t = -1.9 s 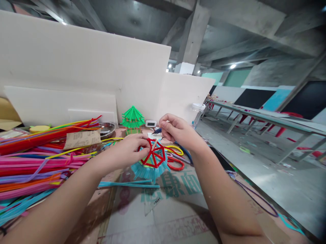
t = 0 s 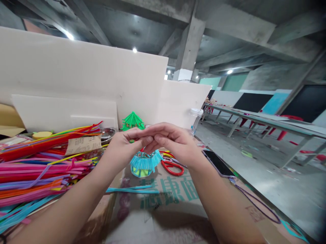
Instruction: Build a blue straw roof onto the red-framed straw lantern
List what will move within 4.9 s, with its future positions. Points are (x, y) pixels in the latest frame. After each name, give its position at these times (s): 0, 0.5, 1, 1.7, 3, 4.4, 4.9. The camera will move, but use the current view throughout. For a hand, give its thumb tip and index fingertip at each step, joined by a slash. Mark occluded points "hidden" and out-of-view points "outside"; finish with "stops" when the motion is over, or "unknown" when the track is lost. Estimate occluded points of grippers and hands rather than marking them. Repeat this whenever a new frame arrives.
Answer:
long light-blue pipe cleaner: (112, 189) (112, 189) (112, 189) (112, 189) (112, 189) (125, 153) (145, 139)
left hand: (153, 138)/(153, 140) (125, 114)/(125, 121) (85, 107)/(88, 112) (139, 139)/(141, 136) (136, 134)/(134, 137) (132, 148)/(131, 149) (154, 135)/(150, 139)
right hand: (155, 136)/(146, 133) (167, 122)/(159, 120) (161, 125)/(158, 122) (146, 135)/(144, 135) (152, 135)/(147, 133) (166, 122)/(162, 122) (168, 120)/(167, 106)

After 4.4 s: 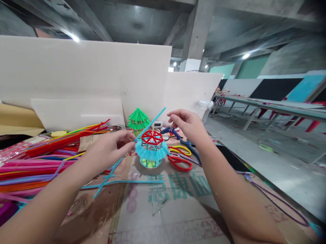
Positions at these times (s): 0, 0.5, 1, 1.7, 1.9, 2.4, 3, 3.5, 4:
long light-blue pipe cleaner: (128, 149) (146, 136) (143, 144) (143, 156) (139, 163) (130, 158) (121, 156) stops
left hand: (137, 145)/(136, 145) (158, 130)/(155, 134) (151, 134)/(148, 138) (154, 147)/(152, 150) (153, 136)/(153, 134) (147, 134)/(146, 136) (139, 128)/(139, 128) (145, 134)/(144, 134) (143, 132)/(142, 133)
right hand: (171, 117)/(167, 117) (173, 114)/(170, 99) (171, 113)/(167, 110) (157, 125)/(159, 130) (150, 129)/(154, 133) (160, 123)/(156, 123) (160, 124)/(159, 108) (156, 128)/(149, 119) (153, 131)/(152, 131)

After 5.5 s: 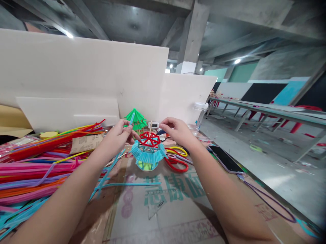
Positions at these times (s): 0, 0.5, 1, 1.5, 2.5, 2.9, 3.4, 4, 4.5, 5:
red-framed lantern with blue fringe: (148, 151) (148, 151) (148, 151) (148, 151) (148, 151) (148, 151) (148, 151) (137, 150) stops
long light-blue pipe cleaner: (116, 159) (120, 163) (132, 166) (131, 166) (131, 170) (129, 172) (123, 169) (112, 169) (117, 165) (128, 158)
left hand: (136, 126)/(135, 128) (146, 137)/(145, 139) (146, 135)/(145, 138) (148, 137)/(147, 141) (146, 135)/(145, 140) (146, 135)/(145, 140) (146, 136)/(144, 140) (137, 135)/(137, 140) (130, 134)/(127, 140) (134, 133)/(131, 139)
right hand: (160, 126)/(160, 128) (158, 125)/(157, 127) (156, 126)/(153, 127) (154, 127)/(151, 127) (159, 122)/(156, 120) (157, 101)/(151, 108) (163, 143)/(168, 140) (148, 157)/(144, 150) (148, 156)/(141, 152) (148, 156)/(141, 150)

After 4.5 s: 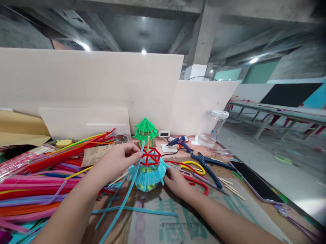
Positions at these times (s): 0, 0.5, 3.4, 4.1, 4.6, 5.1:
red-framed lantern with blue fringe: (148, 170) (150, 170) (151, 177) (152, 169) (153, 173) (153, 173)
long light-blue pipe cleaner: (128, 192) (142, 185) (127, 189) (130, 194) (161, 202) (162, 207)
left hand: (143, 153)/(139, 160) (148, 153)/(144, 160) (135, 152)/(132, 154) (148, 155)/(144, 164) (158, 157)/(154, 165) (141, 146)/(143, 142)
right hand: (161, 174)/(153, 169) (161, 174)/(153, 167) (164, 188)/(155, 175) (167, 181)/(167, 178) (166, 172)/(159, 183) (155, 179)/(155, 188)

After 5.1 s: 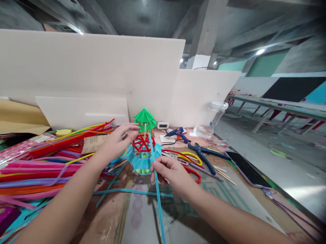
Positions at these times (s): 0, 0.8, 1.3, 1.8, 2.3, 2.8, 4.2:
left hand: (139, 133)/(141, 130) (147, 136)/(149, 138) (146, 136)/(149, 135) (142, 131)/(141, 133) (148, 143)/(149, 138) (149, 136)/(151, 132) (148, 132)/(149, 130)

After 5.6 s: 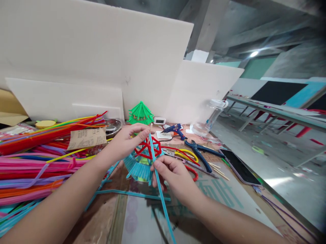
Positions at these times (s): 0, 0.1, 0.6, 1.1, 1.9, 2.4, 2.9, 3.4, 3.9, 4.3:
red-framed lantern with blue fringe: (143, 160) (143, 160) (142, 160) (141, 160) (139, 160) (139, 159) stops
long light-blue pipe cleaner: (160, 188) (160, 189) (159, 188) (158, 189) (158, 189) (158, 189) (158, 192) (160, 195) (161, 197) (160, 193)
left hand: (151, 131)/(155, 134) (151, 132)/(155, 134) (148, 132)/(151, 135) (150, 132)/(152, 135) (149, 128)/(151, 134) (148, 126)/(151, 132) (148, 132)/(148, 137) (146, 129)/(151, 133) (144, 128)/(150, 131) (143, 128)/(149, 131)
right hand: (153, 160)/(152, 170) (153, 160)/(152, 170) (153, 158)/(151, 168) (152, 158)/(150, 168) (151, 159)/(150, 168) (150, 158)/(150, 168) (149, 157)/(148, 167) stops

